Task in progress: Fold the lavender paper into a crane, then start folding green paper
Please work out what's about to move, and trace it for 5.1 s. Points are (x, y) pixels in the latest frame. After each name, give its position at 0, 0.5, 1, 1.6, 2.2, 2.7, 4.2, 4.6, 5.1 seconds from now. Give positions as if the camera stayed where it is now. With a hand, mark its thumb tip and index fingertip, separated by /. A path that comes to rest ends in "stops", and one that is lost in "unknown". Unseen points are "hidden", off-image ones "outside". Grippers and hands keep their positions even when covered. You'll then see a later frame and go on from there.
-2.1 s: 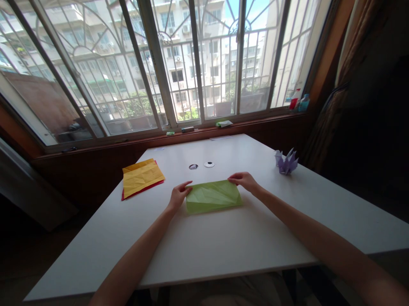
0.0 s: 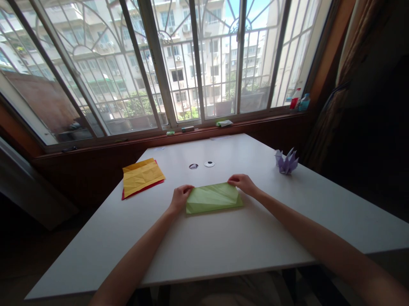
green paper sheet: (213, 198) (214, 200) (214, 200) (214, 200) (215, 198) (214, 200) (208, 216) stops
left hand: (193, 189)/(195, 188) (192, 194)/(200, 194) (199, 196)/(206, 197) (214, 202)/(213, 197) (196, 203)/(194, 193) (195, 205)/(201, 198) (209, 197)/(211, 198) stops
right hand: (228, 182)/(227, 184) (229, 185)/(226, 187) (223, 189)/(221, 188) (216, 197)/(217, 191) (235, 192)/(233, 184) (229, 200)/(224, 194) (221, 191)/(220, 190) stops

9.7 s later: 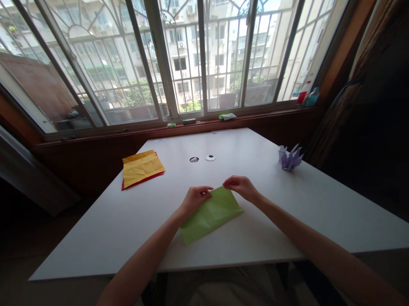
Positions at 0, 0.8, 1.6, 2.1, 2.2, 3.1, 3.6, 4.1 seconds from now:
green paper sheet: (210, 214) (219, 200) (215, 188) stops
left hand: (211, 195)/(214, 190) (202, 193)/(200, 194) (192, 178)/(190, 176) stops
right hand: (224, 187)/(223, 185) (234, 179)/(233, 177) (235, 175)/(235, 173) stops

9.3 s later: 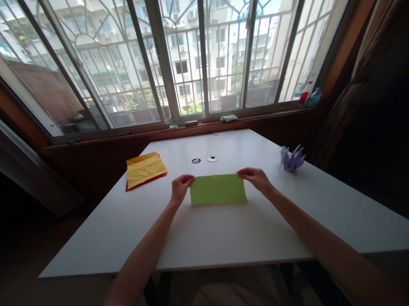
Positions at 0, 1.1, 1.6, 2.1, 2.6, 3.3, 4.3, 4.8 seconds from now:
green paper sheet: (218, 190) (218, 189) (218, 189) (217, 187) (223, 183) (224, 183) (216, 194) (215, 194)
left hand: (195, 179)/(194, 177) (195, 179)/(195, 176) (195, 180)/(195, 177) (195, 177)/(191, 169) (193, 172)/(186, 162) (192, 172)/(187, 165) (194, 188)/(200, 188) (212, 189)/(209, 182)
right hand: (237, 176)/(237, 173) (237, 176)/(238, 173) (238, 175)/(238, 173) (238, 174)/(239, 172) (253, 167)/(252, 163) (256, 167)/(257, 162) (235, 182)/(231, 185) (217, 187)/(218, 180)

